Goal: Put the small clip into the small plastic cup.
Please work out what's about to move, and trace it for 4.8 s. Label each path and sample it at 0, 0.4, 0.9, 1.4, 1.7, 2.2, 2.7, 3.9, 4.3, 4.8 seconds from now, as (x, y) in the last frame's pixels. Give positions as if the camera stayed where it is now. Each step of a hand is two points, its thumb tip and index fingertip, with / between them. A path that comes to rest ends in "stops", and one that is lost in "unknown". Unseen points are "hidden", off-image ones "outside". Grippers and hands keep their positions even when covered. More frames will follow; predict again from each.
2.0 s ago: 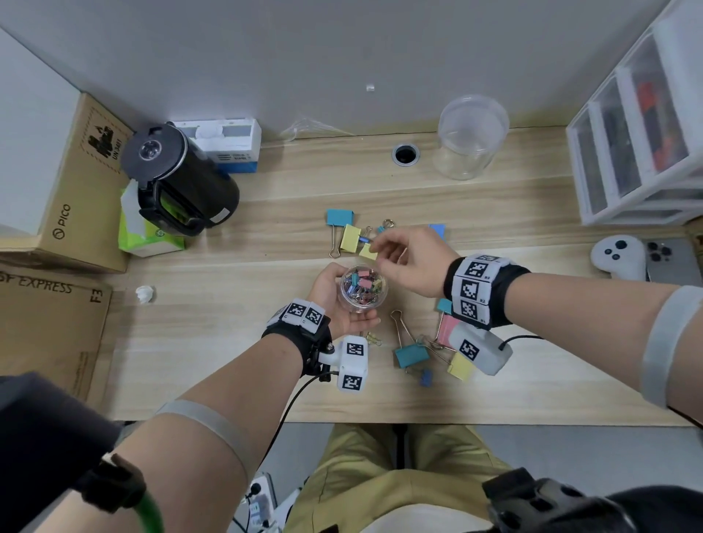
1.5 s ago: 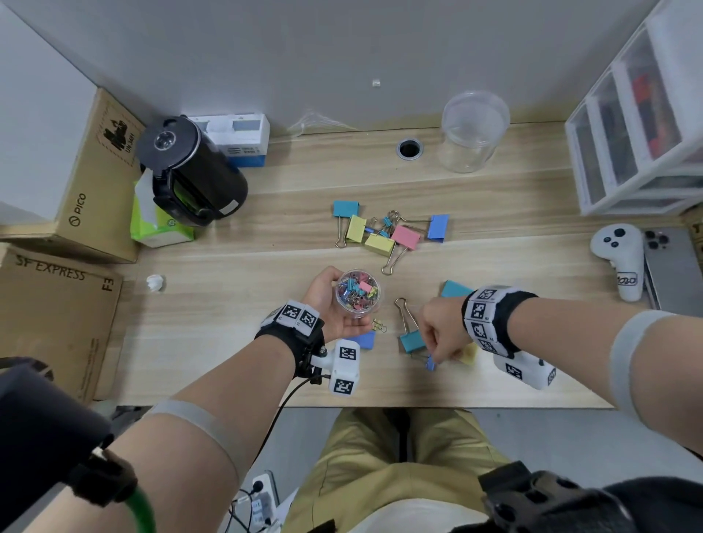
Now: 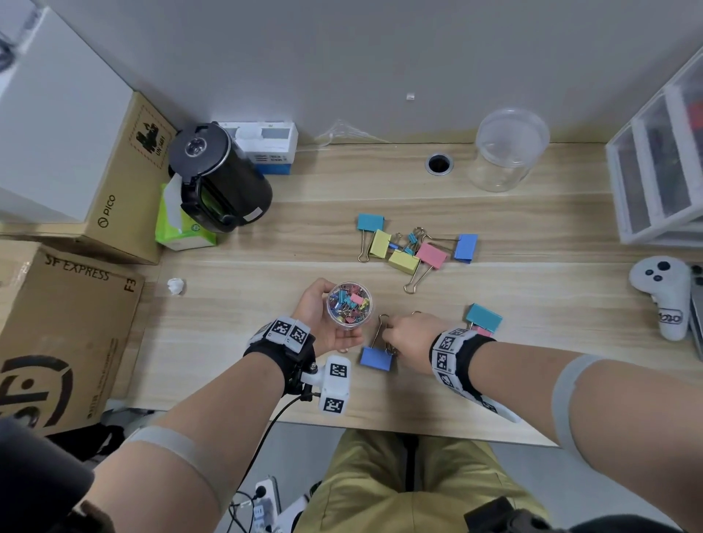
small clear plastic cup: (348, 304) (353, 295) (357, 284) (352, 286) (356, 284) (356, 275) (353, 267) (356, 261) (361, 259) (366, 262)
large pink binder clip: (432, 255) (432, 255) (432, 255) (432, 255) (432, 255) (432, 255) (427, 251) (459, 277) stops
small pink binder clip: (357, 299) (362, 290) (365, 278) (360, 281) (363, 278) (365, 271) (367, 264) (370, 260) (374, 258) (379, 261)
small blue binder clip: hidden hidden hidden hidden hidden (380, 269) (361, 274) (363, 267) (368, 267) (372, 269)
small teal binder clip: (413, 238) (413, 238) (413, 238) (413, 238) (413, 238) (413, 238) (413, 238) (421, 239) (424, 240) (427, 242)
left hand: (339, 292)/(360, 307) (344, 282)/(365, 298) (348, 269)/(370, 288) (342, 272)/(364, 289) (346, 268)/(368, 287) (359, 261)/(378, 275) (345, 253)/(369, 268) (348, 246)/(371, 263) (353, 245)/(375, 263) (357, 246)/(378, 264)
right hand: (405, 344)/(397, 339) (401, 340)/(397, 338) (402, 340)/(388, 323) (394, 340)/(388, 338) (403, 331)/(402, 330) (368, 279)/(368, 271) (423, 250)/(422, 243) (428, 241)/(418, 241) (433, 248)/(425, 247) (440, 245)/(433, 240)

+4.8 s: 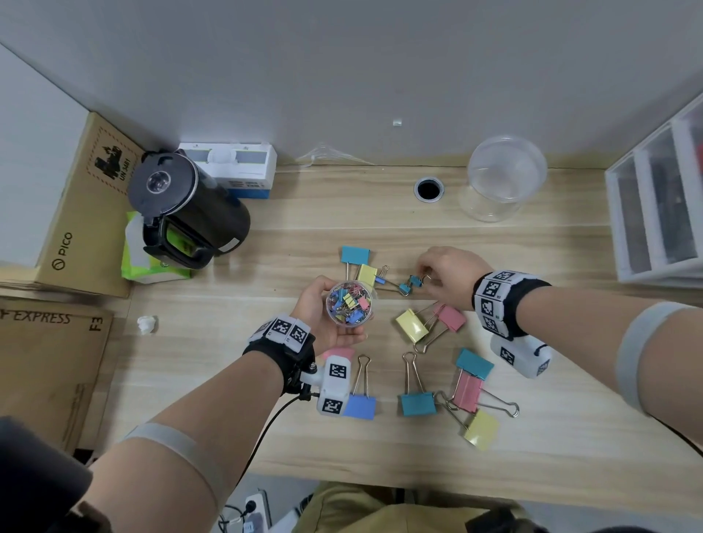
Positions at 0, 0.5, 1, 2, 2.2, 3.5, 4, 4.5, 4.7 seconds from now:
small clear plastic cup: (349, 304) (340, 308) (339, 306) (335, 301) (337, 298) (361, 308) (371, 315) stops
small pink binder clip: (364, 303) (355, 307) (353, 305) (350, 299) (351, 296) (376, 309) hidden hidden hidden
small blue binder clip: (356, 316) (347, 320) (346, 318) (342, 312) (343, 309) (366, 321) hidden hidden hidden
small blue binder clip: (380, 280) (380, 280) (380, 280) (384, 288) (385, 284) (433, 274) (369, 303) (364, 307) (360, 302)
small teal binder clip: (404, 288) (404, 288) (406, 281) hidden hidden hidden hidden (367, 315) (366, 312)
left hand: (340, 289)/(363, 306) (331, 294)/(355, 308) (329, 291)/(352, 307) (327, 286)/(349, 299) (329, 282)/(351, 295) (351, 293)/(373, 312) (360, 300)/(384, 324) (363, 297)/(388, 322) (359, 295)/(384, 318)
right hand: (429, 285)/(422, 278) (413, 286)/(407, 280) (406, 289)/(402, 284) (396, 275)/(388, 276) (394, 281)/(388, 278) (436, 272)/(433, 276) (380, 296)/(368, 301) (380, 300)/(361, 295) (389, 294)/(367, 284)

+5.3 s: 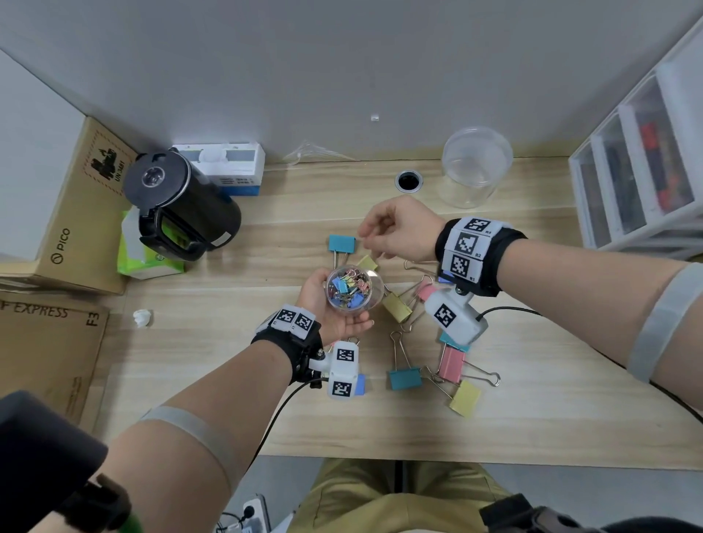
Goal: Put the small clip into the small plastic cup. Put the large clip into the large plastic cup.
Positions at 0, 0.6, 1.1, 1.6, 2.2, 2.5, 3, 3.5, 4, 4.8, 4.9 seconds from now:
small clear plastic cup: (348, 289) (323, 296) (317, 285) (326, 278) (340, 284) (344, 288) (350, 297) (349, 300) (356, 291) (390, 220) (393, 213)
small teal binder clip: hidden (400, 209) (397, 218) (394, 228) (348, 273) (351, 280) hidden hidden hidden hidden hidden
small teal binder clip: (342, 287) (315, 295) (309, 284) (320, 276) (334, 278) (336, 284) hidden hidden hidden hidden hidden
left hand: (338, 277)/(367, 295) (314, 284)/(345, 291) (308, 273)/(337, 282) (315, 268)/(346, 277) (329, 272)/(358, 285) (334, 277)/(364, 293) (338, 287)/(369, 299) (340, 293)/(363, 303) (345, 289)/(369, 298) (355, 218)/(372, 221) (359, 210)/(373, 213)
right hand: (369, 243)/(363, 239) (434, 245)/(423, 241) (406, 233)/(396, 216) (394, 238)/(390, 236) (354, 246)/(347, 245) (366, 272)/(370, 286) (354, 290)/(362, 275) (341, 325)/(349, 281) (339, 307)/(378, 297) (385, 233)/(396, 212) (389, 226)/(397, 205)

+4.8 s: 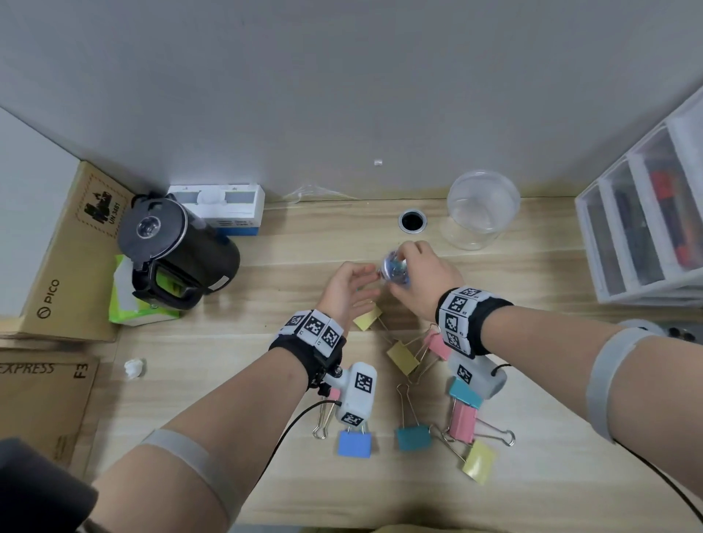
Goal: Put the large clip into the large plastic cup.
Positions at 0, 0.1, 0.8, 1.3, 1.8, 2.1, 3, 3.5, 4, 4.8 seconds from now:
small clear plastic cup: (395, 268) (398, 260) (386, 232) (391, 235) stops
large clear plastic cup: (479, 212) (479, 212) (479, 212) (481, 205) (449, 254) (438, 255) (380, 319) (373, 325) (361, 324) (360, 327)
large clear round lid: (483, 201) (483, 201) (483, 201) (485, 195) (464, 247) (454, 246) (402, 316) (400, 332) (490, 310) (534, 336)
large blue binder clip: (457, 319) (457, 319) (457, 319) (457, 319) (457, 319) (457, 319) (457, 319) (457, 319) (457, 319) (450, 332)
left hand: (359, 269)/(376, 269) (363, 260)/(377, 260) (354, 236)/(367, 239) (348, 257)/(368, 270) (357, 280)/(377, 294) (350, 289)/(371, 304) (351, 298)/(382, 324) (346, 309)/(371, 330) (328, 313)/(353, 331) (328, 316)/(360, 331)
right hand: (390, 282)/(402, 259) (394, 274)/(402, 251) (385, 247)/(386, 226) (451, 242)/(463, 209) (430, 278)/(463, 241) (418, 269)/(459, 236) (382, 338)/(397, 278) (393, 369)/(396, 273) (476, 342)/(504, 281) (440, 352)/(425, 302)

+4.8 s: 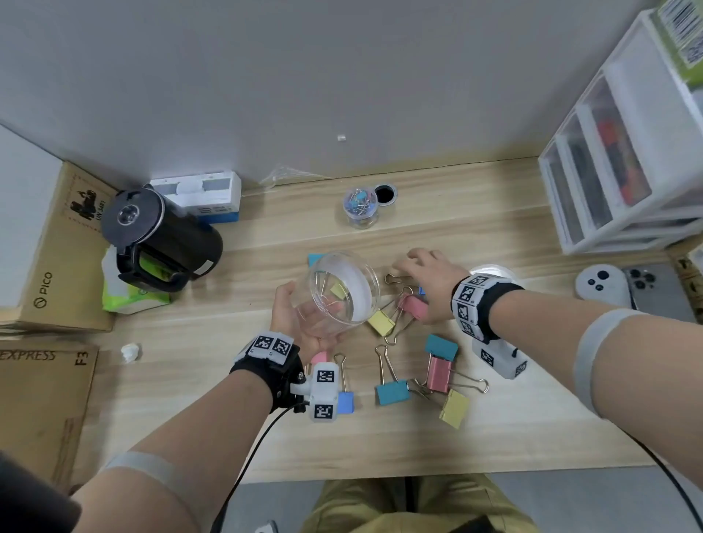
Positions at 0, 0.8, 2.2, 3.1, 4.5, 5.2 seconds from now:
large clear plastic cup: (336, 295) (329, 296) (344, 293) (359, 291) (300, 308) (316, 287)
large pink binder clip: (414, 307) hidden (354, 292) hidden (305, 302) (313, 297)
large blue binder clip: (422, 291) hidden (378, 280) hidden (302, 329) (319, 312)
large yellow binder clip: (380, 322) (380, 322) hidden hidden (360, 317) (303, 264)
left hand: (301, 283)/(335, 297) (293, 286)/(329, 301) (317, 274)/(348, 288) (326, 275)/(362, 289) (271, 303)/(302, 309) (287, 280)/(322, 288)
right hand: (412, 310)/(396, 266) (399, 316)/(393, 296) (373, 283)/(354, 279) (359, 325)/(356, 314) (365, 330)/(353, 300) (288, 267)/(317, 270)

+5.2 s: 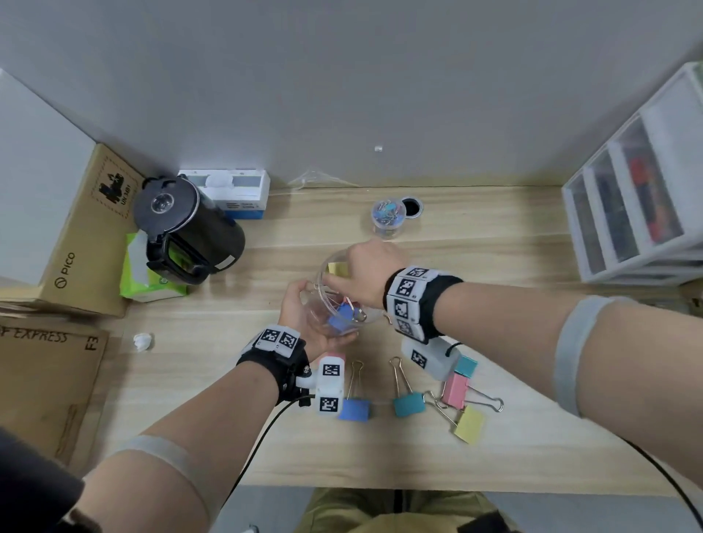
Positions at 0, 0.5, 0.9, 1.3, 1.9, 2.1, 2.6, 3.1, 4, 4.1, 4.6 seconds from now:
large clear plastic cup: (343, 292) (336, 300) (300, 308) (305, 297) (317, 294) (309, 299) (278, 319) (308, 296) (354, 315) (358, 319) (367, 329)
large pink binder clip: (339, 302) (344, 298) (310, 304) (314, 293) (318, 296) (319, 298) (289, 316) (321, 295) (366, 310) (370, 315) (379, 323)
large blue binder clip: (342, 318) (334, 323) (303, 330) (307, 316) (323, 316) (311, 320) (281, 339) (313, 314) (348, 341) (352, 346) (360, 354)
large yellow binder clip: hidden hidden (365, 291) (350, 255) (303, 297) (290, 302) (260, 326) (293, 300) (333, 320) (337, 325) (347, 332)
large yellow binder clip: (338, 269) (330, 284) (296, 293) (299, 282) (303, 282) (305, 282) (273, 304) (304, 279) (350, 298) (353, 301) (364, 310)
large teal binder clip: (343, 267) (343, 267) (343, 267) (343, 267) (339, 274) (338, 276) (334, 282) (340, 273) (369, 327) (373, 331) (382, 341)
large teal binder clip: (465, 366) (465, 366) (465, 366) (465, 366) (465, 366) (465, 366) (465, 366) (465, 366) (465, 366) (452, 360) hidden
large pink binder clip: (455, 390) (455, 390) (455, 390) (455, 390) (455, 390) (455, 390) (455, 390) (455, 390) (455, 390) (455, 390) (445, 368)
left hand: (316, 283)/(348, 294) (302, 288)/(338, 300) (269, 301)/(306, 310) (274, 290)/(310, 301) (295, 283)/(331, 295) (280, 291)/(315, 301) (247, 316)/(285, 319) (281, 289)/(316, 297) (323, 305)/(356, 317) (326, 308)/(359, 322) (337, 315)/(370, 327)
right hand: (325, 270)/(350, 276) (363, 248)/(373, 257) (361, 299)/(375, 274) (341, 271)/(356, 257) (310, 294)/(307, 283) (329, 246)/(324, 242) (353, 296)/(330, 281) (327, 290)/(330, 264) (448, 356)/(435, 325) (458, 394)/(445, 342) (440, 387)/(438, 347)

